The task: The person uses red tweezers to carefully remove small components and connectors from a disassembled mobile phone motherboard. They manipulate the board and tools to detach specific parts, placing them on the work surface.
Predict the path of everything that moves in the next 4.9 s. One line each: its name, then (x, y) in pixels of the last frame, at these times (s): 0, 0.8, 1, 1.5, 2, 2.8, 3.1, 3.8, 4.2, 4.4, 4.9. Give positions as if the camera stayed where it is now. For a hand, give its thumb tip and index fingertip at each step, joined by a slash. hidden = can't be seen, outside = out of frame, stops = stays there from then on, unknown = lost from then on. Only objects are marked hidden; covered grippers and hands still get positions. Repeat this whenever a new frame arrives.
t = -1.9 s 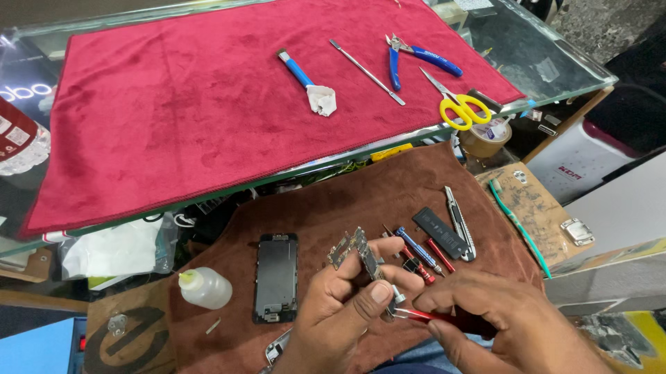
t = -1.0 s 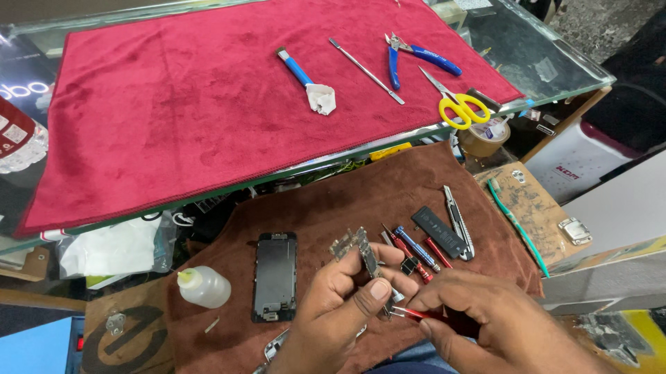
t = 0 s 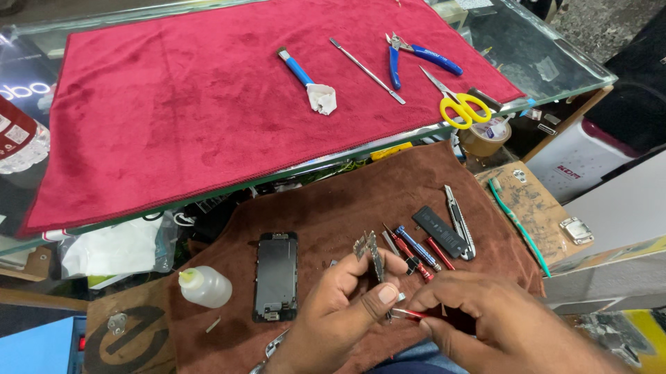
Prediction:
phone motherboard: (379, 268) (362, 261) (361, 259) (354, 259) (358, 261) (368, 261) (360, 258) (352, 261) (363, 253) (364, 251) (371, 255)
red tweezers: (418, 316) (411, 302) (410, 300) (416, 293) (411, 308) (419, 306) (416, 300) (417, 292) (418, 302) stops
left hand: (392, 290)/(400, 271) (376, 267)/(384, 266) (371, 262)/(383, 262) (364, 258)/(375, 262) (353, 261)/(386, 236) (381, 271)/(393, 269) (368, 259)/(382, 254) (360, 263)/(370, 252) (359, 262)/(379, 229) (356, 260)/(381, 229) (368, 261)/(385, 230)
right hand: (429, 332)/(417, 317) (411, 319)/(404, 305) (412, 317)/(403, 301) (413, 310)/(407, 291) (415, 332)/(401, 311) (421, 324)/(412, 308) (415, 321)/(404, 300) (414, 306)/(411, 286) (415, 317)/(409, 295) (413, 320)/(406, 299) (415, 323)/(408, 303)

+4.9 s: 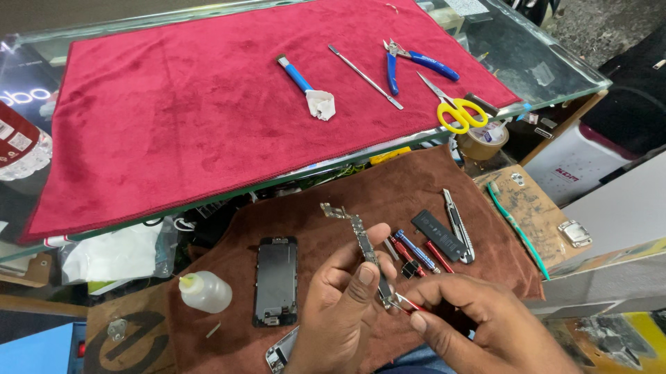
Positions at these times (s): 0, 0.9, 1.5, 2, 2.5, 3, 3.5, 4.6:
phone motherboard: (370, 257) (370, 258) (381, 264) (362, 260) (357, 259) (362, 254) (366, 253) (361, 260)
left hand: (368, 263)/(384, 232) (371, 266)/(386, 231) (394, 285)/(398, 251) (372, 264)/(376, 251) (366, 259)/(370, 247) (360, 260)/(378, 233) (361, 262)/(382, 232) (363, 263)/(378, 257)
right hand: (415, 324)/(408, 305) (414, 324)/(406, 305) (422, 326)/(411, 314) (413, 317)/(409, 298) (412, 311)/(412, 295) (412, 321)/(408, 299) (410, 325)/(408, 303) (414, 320)/(411, 296)

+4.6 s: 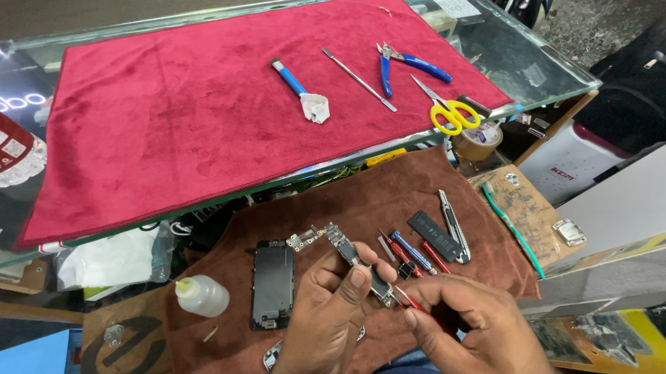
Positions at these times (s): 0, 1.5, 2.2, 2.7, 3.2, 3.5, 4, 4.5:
phone motherboard: (357, 262) (364, 264) (364, 264) (362, 260) (370, 264) (373, 265) (375, 270) (376, 274)
red tweezers: (415, 304) (419, 308) (425, 291) (425, 306) (424, 308) (426, 310) (436, 325) (430, 322)
left hand: (359, 264)/(374, 259) (366, 269)/(384, 261) (368, 264)/(379, 254) (352, 257)/(378, 249) (354, 259)/(389, 253) (363, 264)/(392, 258) (358, 268)/(390, 266) (361, 270)/(392, 270)
right hand: (411, 321)/(407, 297) (414, 324)/(408, 299) (420, 301)/(419, 280) (417, 314)/(406, 291) (418, 326)/(408, 301) (419, 331)/(408, 306) (413, 330)/(414, 304) (409, 325)/(409, 305)

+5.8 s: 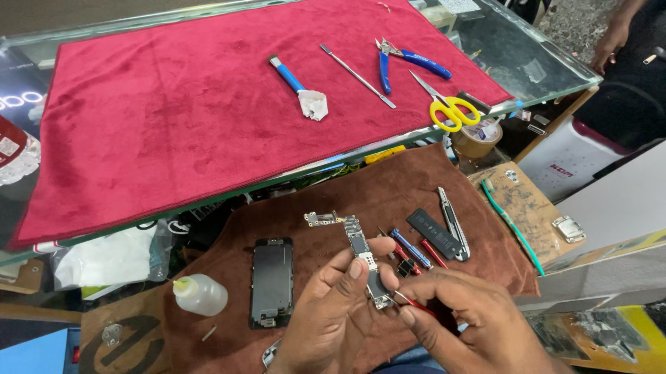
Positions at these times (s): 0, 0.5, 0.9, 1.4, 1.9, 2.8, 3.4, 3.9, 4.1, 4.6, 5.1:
phone motherboard: (366, 260) (369, 261) (369, 262) (372, 263) (368, 262) (371, 261) (362, 265) (363, 265) (366, 269) (367, 273) (370, 277)
red tweezers: (423, 310) (423, 310) (419, 311) (423, 308) (427, 309) (426, 310) (427, 315) (409, 302) (413, 310) (408, 326) (409, 333)
left hand: (357, 261)/(392, 247) (366, 266)/(395, 247) (365, 267)/(394, 249) (366, 261)/(396, 257) (363, 258)/(389, 254) (357, 257)/(396, 245) (370, 278)/(381, 248) (379, 277)/(393, 260) (382, 283)/(395, 267) (378, 289)/(393, 279) (379, 292)/(395, 288)
right hand: (405, 321)/(401, 299) (404, 322)/(404, 305) (404, 324)/(402, 306) (410, 320)/(412, 301) (408, 311)/(410, 293) (407, 317)/(406, 296) (410, 323)/(400, 293) (419, 313)/(411, 285) (418, 310)/(414, 290) (412, 325)/(415, 311) (411, 332)/(412, 309)

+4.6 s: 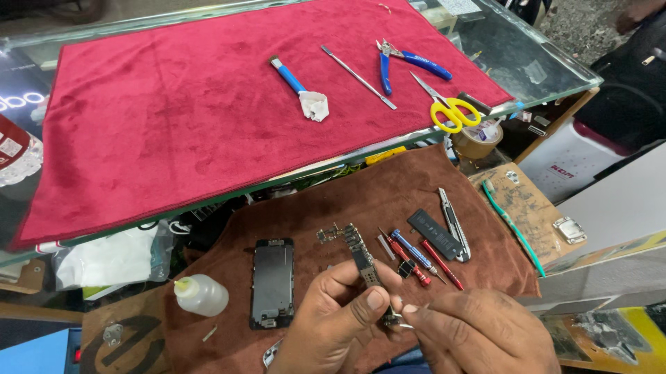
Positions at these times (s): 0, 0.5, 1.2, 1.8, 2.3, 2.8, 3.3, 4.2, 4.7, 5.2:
phone motherboard: (367, 273) (370, 277) (371, 274) (374, 272) (372, 274) (367, 275) (365, 276) (372, 275) (362, 276) (356, 287)
red tweezers: (408, 326) (409, 333) (412, 329) (452, 321) (469, 348) (441, 355) (439, 356) (493, 332) (475, 357) (454, 359)
left hand: (378, 289)/(393, 279) (379, 292)/(395, 288) (372, 290)/(390, 283) (376, 291)/(395, 261) (374, 292)/(394, 271) (378, 304)/(389, 287) (378, 303)/(388, 291) (379, 304)/(393, 303) (378, 307)/(386, 295) (372, 315)/(381, 307)
right hand: (412, 325)/(415, 311) (410, 331)/(411, 309) (410, 323)/(415, 305) (458, 304)/(444, 279) (454, 352)/(457, 308) (477, 373)/(454, 350) (457, 362)/(451, 347) (441, 337)/(453, 328) (447, 330)/(437, 311) outside/(447, 358)

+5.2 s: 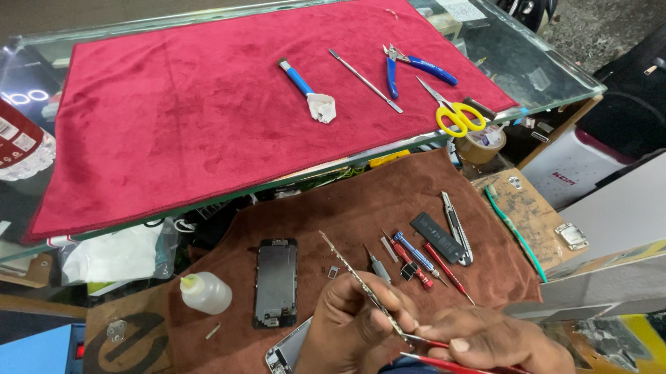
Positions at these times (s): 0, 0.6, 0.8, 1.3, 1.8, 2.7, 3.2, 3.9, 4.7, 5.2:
phone motherboard: (364, 286) (371, 279) (369, 279) (362, 284) (373, 283) (365, 294) (364, 310) (360, 308) (360, 303) (361, 302)
red tweezers: (460, 359) (495, 325) (502, 352) (471, 356) (438, 362) (468, 352) (461, 349) (460, 356) (461, 354) (449, 345)
left hand: (380, 313)/(389, 305) (379, 303)/(392, 298) (371, 297)/(386, 291) (378, 303)/(383, 295) (384, 312)/(395, 305) (391, 315)/(391, 297) (388, 320)/(385, 310) (389, 320)/(388, 312) (386, 321)/(384, 306) (390, 315)/(384, 302)
right hand: outside/(453, 359) (451, 343)/(460, 327) (450, 336)/(419, 335) (452, 361)/(433, 343) (456, 347)/(443, 336) (463, 356)/(486, 341) (476, 349)/(496, 341) (480, 371)/(492, 367) (453, 355)/(481, 350) (461, 359)/(475, 352)

